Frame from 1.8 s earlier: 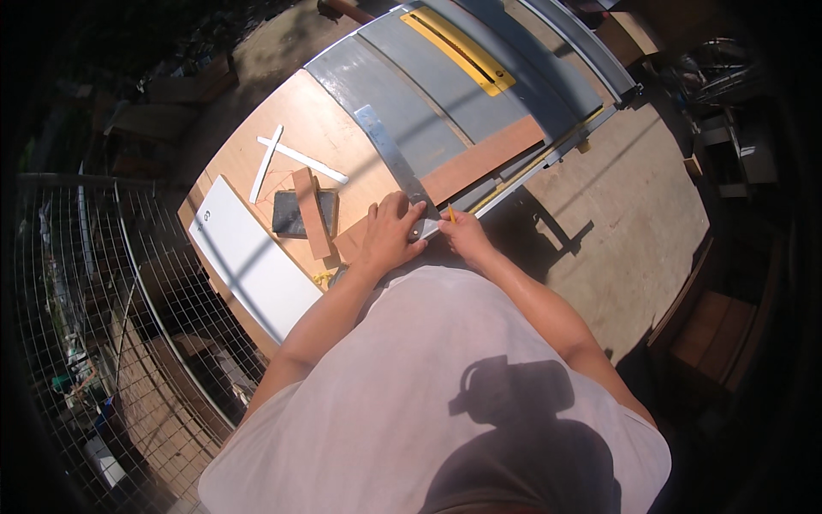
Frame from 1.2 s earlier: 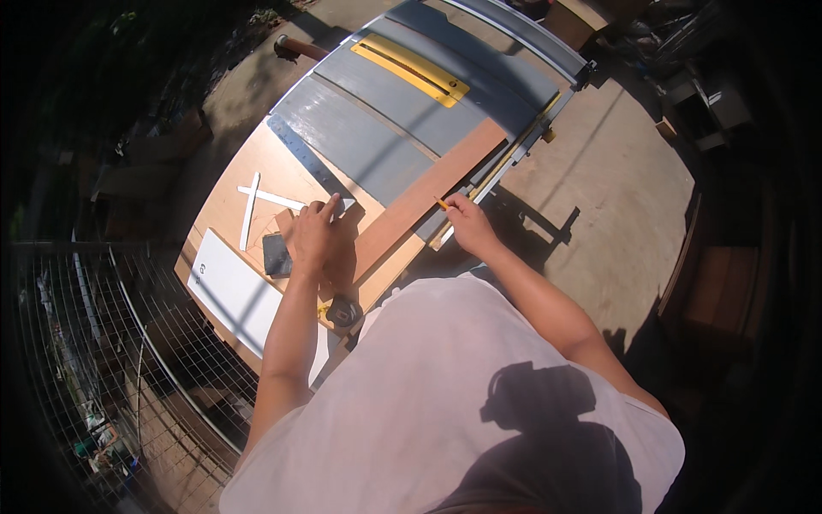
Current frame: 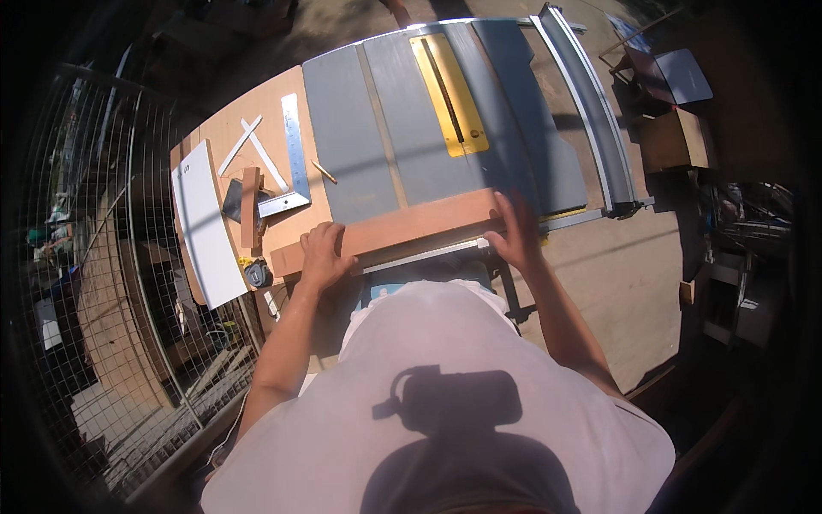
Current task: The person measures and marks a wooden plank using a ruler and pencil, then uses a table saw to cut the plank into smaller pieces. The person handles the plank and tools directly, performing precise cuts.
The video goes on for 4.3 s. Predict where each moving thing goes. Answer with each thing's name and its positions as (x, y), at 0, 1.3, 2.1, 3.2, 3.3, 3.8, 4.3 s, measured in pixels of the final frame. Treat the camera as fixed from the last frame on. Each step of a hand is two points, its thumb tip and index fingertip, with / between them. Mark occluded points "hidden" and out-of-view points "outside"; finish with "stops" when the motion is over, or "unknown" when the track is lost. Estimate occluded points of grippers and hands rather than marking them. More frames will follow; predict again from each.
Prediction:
long reddish wooden plank: (385, 231) (406, 224) (421, 205) (447, 41) (409, 43) (418, 195) (384, 231)
yellow pencil: (324, 172) (244, 163) (234, 193) stops
left hand: (354, 260)/(342, 227) (259, 171)/(255, 167) (365, 212)/(364, 205) (501, 164)/(503, 128) (482, 145)/(469, 117) (394, 212)/(397, 196) (386, 231)/(388, 222)
right hand: (488, 231)/(496, 200) (512, 217)/(510, 181) (525, 177)/(527, 168) (491, 181)/(507, 119) (475, 195)/(491, 128) (535, 162)/(551, 117) (496, 200)/(489, 181)

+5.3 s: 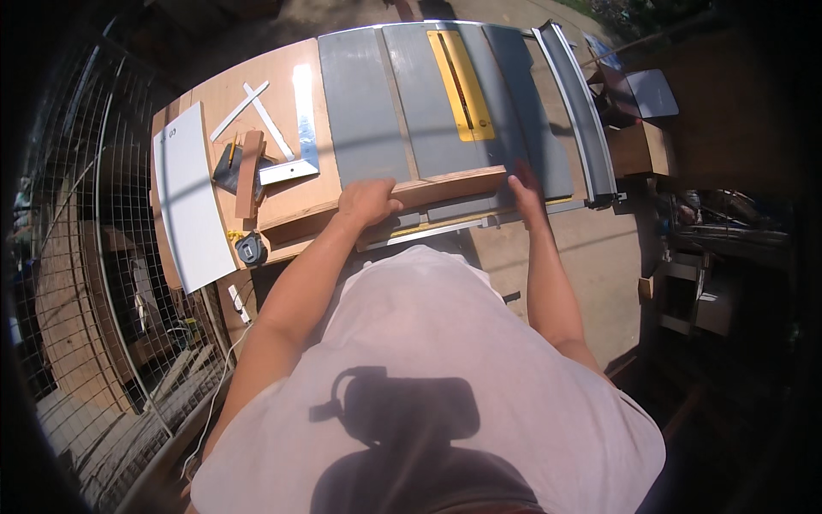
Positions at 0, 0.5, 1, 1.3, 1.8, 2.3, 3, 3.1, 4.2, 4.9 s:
long reddish wooden plank: (396, 200) (436, 193) (430, 183) (423, 182) (413, 188) (423, 188) (425, 191) (426, 190) (434, 184) (431, 185)
metal try square: (307, 128) (307, 128) (307, 128) (307, 128) (304, 132) (189, 185) (186, 205) stops
short wooden block: (248, 175) (248, 175) (248, 175) (248, 175) (248, 175) (248, 175) (237, 160) (235, 160) (224, 183) (224, 183)
flat black phone: (232, 171) (232, 171) (232, 171) (232, 171) (232, 171) (232, 171) (226, 173) (224, 173) (248, 183) (248, 183)
thin white strip: (268, 122) (268, 122) (268, 122) (268, 122) (268, 122) (268, 122) (234, 135) (233, 135) (236, 145) (236, 145)
left hand: (397, 210)/(387, 197) (429, 202)/(421, 189) (403, 214)/(395, 170) (376, 189)/(357, 159) (311, 172)/(299, 159) (206, 215)/(194, 205) (278, 176)/(272, 162) (276, 178)/(269, 164) (367, 211)/(363, 172) (366, 208)/(359, 168)
right hand: (510, 174)/(513, 163) (518, 172)/(520, 155) (505, 189)/(513, 157) (503, 185)/(504, 151) (514, 189)/(513, 156) (517, 191)/(515, 155) (516, 198)/(523, 163) (516, 198)/(523, 163) (511, 189)/(515, 156) (512, 186)/(512, 152)

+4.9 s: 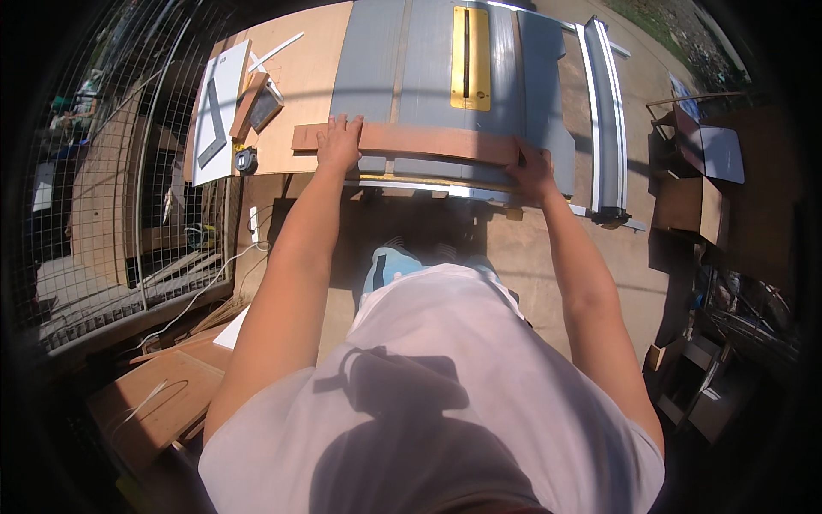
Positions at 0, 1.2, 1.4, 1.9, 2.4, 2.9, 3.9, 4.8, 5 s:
long reddish wooden plank: (411, 140) (401, 150) (401, 150) (401, 150) (401, 150) (401, 150) (421, 138) (412, 97) (413, 94)
left hand: (356, 152)/(358, 115) (408, 376)/(391, 366) (420, 380)/(396, 368) (419, 380)/(401, 369) (407, 380)/(392, 369) (354, 293)/(350, 292) (384, 154)/(374, 118) (376, 111)/(368, 80) (385, 110)/(377, 78)
right hand: (510, 171)/(519, 136) (443, 245)/(448, 225) (425, 215)/(424, 187) (399, 181)/(388, 158) (386, 188)/(400, 162) (459, 293)/(461, 289) (518, 168)/(523, 136) (506, 119)/(510, 93) (505, 115)/(509, 90)

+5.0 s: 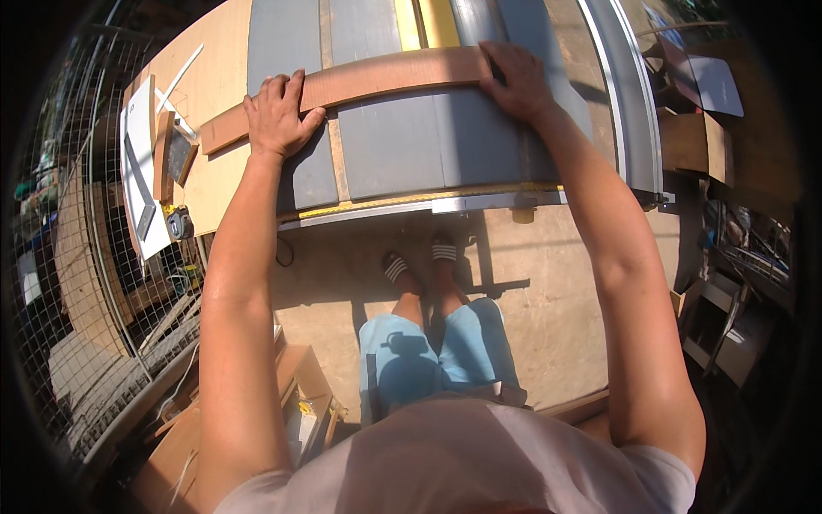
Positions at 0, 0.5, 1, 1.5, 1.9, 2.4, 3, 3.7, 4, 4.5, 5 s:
long reddish wooden plank: (349, 81) (345, 68) (341, 64) stops
left hand: (322, 110)/(299, 72) (321, 94)/(292, 62) (321, 90)/(295, 57) (318, 88)/(294, 56) (316, 86)/(292, 53) (314, 86)/(299, 52) stops
right hand: (484, 79)/(483, 44) (478, 68)/(479, 31) (474, 62)/(475, 26) (474, 62)/(472, 25) (474, 64)/(480, 31) (474, 60)/(472, 23) stops

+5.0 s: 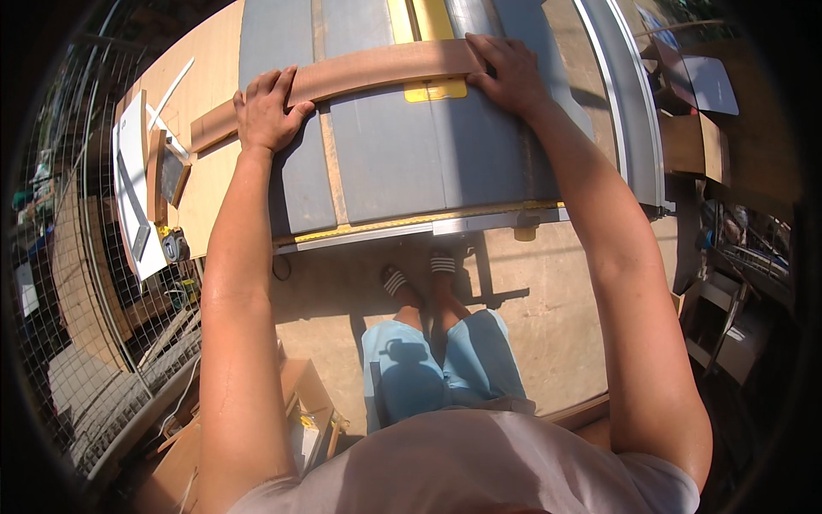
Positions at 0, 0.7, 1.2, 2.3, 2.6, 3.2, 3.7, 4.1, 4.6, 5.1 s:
left hand: (309, 103)/(292, 67) (308, 102)/(292, 66) (308, 100)/(292, 64) (308, 96)/(292, 60) (307, 95)/(291, 60) (310, 92)/(292, 58) stops

